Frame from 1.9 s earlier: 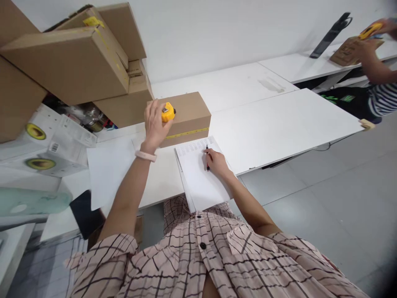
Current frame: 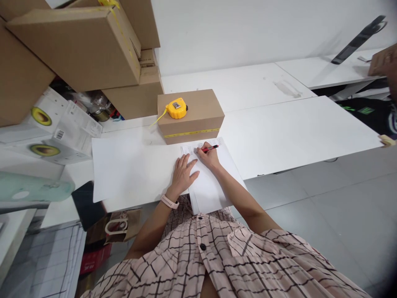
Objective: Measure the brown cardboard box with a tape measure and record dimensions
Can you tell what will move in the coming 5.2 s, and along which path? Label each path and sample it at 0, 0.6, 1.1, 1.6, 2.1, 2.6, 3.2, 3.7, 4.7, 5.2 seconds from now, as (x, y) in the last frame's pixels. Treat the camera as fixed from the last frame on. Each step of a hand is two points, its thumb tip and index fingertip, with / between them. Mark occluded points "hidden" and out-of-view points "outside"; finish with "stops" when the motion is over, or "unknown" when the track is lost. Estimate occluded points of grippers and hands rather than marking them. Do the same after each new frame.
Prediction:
yellow tape measure: (177, 108) (177, 108) (177, 108) (177, 108) (177, 108) (177, 108) (177, 108) (177, 103) (138, 107) (144, 107)
red and black pen: (208, 148) (209, 148) (209, 148) (209, 148) (210, 148) (210, 148) (220, 160) (215, 161) stops
right hand: (198, 149)/(204, 152) (199, 149)/(204, 152) (199, 149)/(205, 152) (199, 148)/(205, 152) (200, 148)/(206, 151) (201, 149)/(206, 152) (223, 158)/(216, 153) (227, 156)/(220, 153) (217, 99)/(222, 100) (212, 101)/(215, 108)

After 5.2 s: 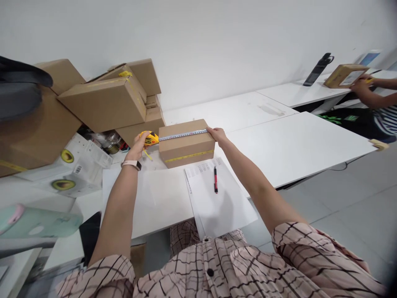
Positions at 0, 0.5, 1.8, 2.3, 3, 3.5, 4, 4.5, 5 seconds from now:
yellow tape measure: (150, 139) (149, 140) (197, 166) (162, 175) (157, 156) (200, 190) (202, 195) (203, 195) (195, 208)
left hand: (149, 133)/(150, 134) (149, 135)/(150, 136) (194, 153)/(199, 159) (165, 170)/(163, 166) (154, 151)/(158, 147) (201, 186)/(200, 180) (203, 190)/(203, 184) (203, 190)/(203, 184) (201, 213)/(196, 198)

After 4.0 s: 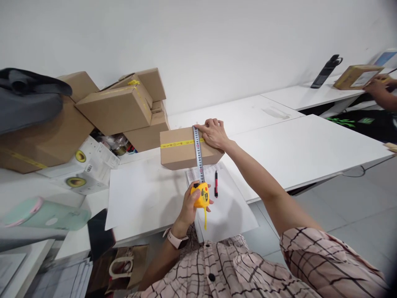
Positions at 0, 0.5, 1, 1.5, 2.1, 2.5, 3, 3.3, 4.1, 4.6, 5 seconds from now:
yellow tape measure: (200, 195) (201, 196) (195, 209) (196, 212) (187, 197) (173, 141) (175, 144) stops
red and black pen: (216, 184) (216, 184) (216, 184) (216, 184) (216, 185) (217, 184) (227, 174) (213, 174) (214, 172) stops
left hand: (200, 190)/(202, 185) (200, 190)/(202, 184) (199, 213)/(195, 199) (202, 219)/(197, 202) (197, 210)/(181, 184) (180, 150)/(171, 134) (211, 196)/(209, 184) (214, 202)/(209, 185) stops
right hand: (202, 130)/(194, 125) (199, 129)/(194, 126) (194, 142)/(198, 128) (212, 147)/(208, 142) (212, 176)/(212, 178) (216, 182)/(213, 179) (220, 167)/(220, 173) (204, 168)/(204, 174) (205, 173)/(210, 176) stops

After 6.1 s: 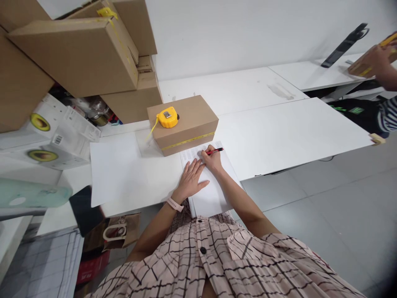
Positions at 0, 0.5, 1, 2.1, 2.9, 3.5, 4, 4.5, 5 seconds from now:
yellow tape measure: (168, 118) (168, 118) (168, 118) (188, 134) (130, 126) (148, 143) (195, 148) (197, 146) (198, 146)
red and black pen: (213, 151) (213, 151) (219, 160) (217, 164) stops
right hand: (203, 152)/(208, 154) (203, 152)/(208, 154) (214, 156)/(213, 153) (220, 124)/(206, 129) (204, 105)/(207, 109) (206, 95)/(213, 103) (187, 96)/(185, 101) (180, 106)/(178, 106) (180, 108)/(177, 108)

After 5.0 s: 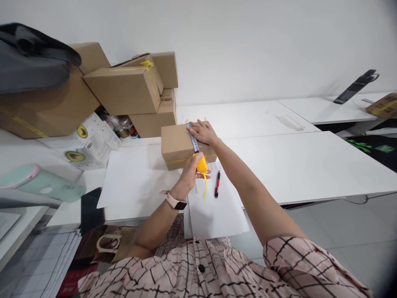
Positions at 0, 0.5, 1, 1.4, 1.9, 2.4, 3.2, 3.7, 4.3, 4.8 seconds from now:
yellow tape measure: (201, 164) (200, 164) (201, 165) (168, 169) (162, 147) (196, 175) (200, 179) (181, 196) (192, 214) (177, 141)
brown cardboard box with yellow tape: (188, 146) (188, 146) (188, 146) (188, 146) (191, 142) (190, 138) (189, 137) (190, 147) stops
left hand: (205, 151)/(205, 158) (201, 152)/(203, 158) (201, 152)/(204, 158) (177, 168)/(167, 161) (165, 144)/(162, 140) (202, 174)/(199, 167) (207, 183)/(200, 171) (187, 204)/(183, 185) (197, 229)/(190, 192) (184, 153)/(178, 133)
right hand: (190, 129)/(187, 129) (191, 128)/(188, 127) (189, 129)/(186, 127) (222, 122)/(220, 121) (209, 118)/(212, 123) (201, 113)/(204, 122) (196, 115)/(204, 120) (200, 138)/(205, 136) (212, 182)/(207, 194) (212, 175)/(217, 173)

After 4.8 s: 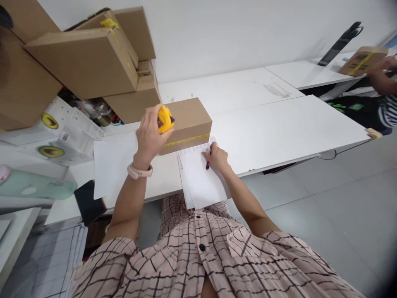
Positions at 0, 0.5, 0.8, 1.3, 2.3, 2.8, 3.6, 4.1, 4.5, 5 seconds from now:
red and black pen: (210, 157) (230, 139) (210, 142) stops
left hand: (174, 131)/(164, 109) (189, 149)/(191, 144) (208, 176)/(206, 160) stops
right hand: (206, 151)/(210, 149) (217, 149)/(214, 144) (199, 142)/(201, 146) (200, 145)/(205, 148) stops

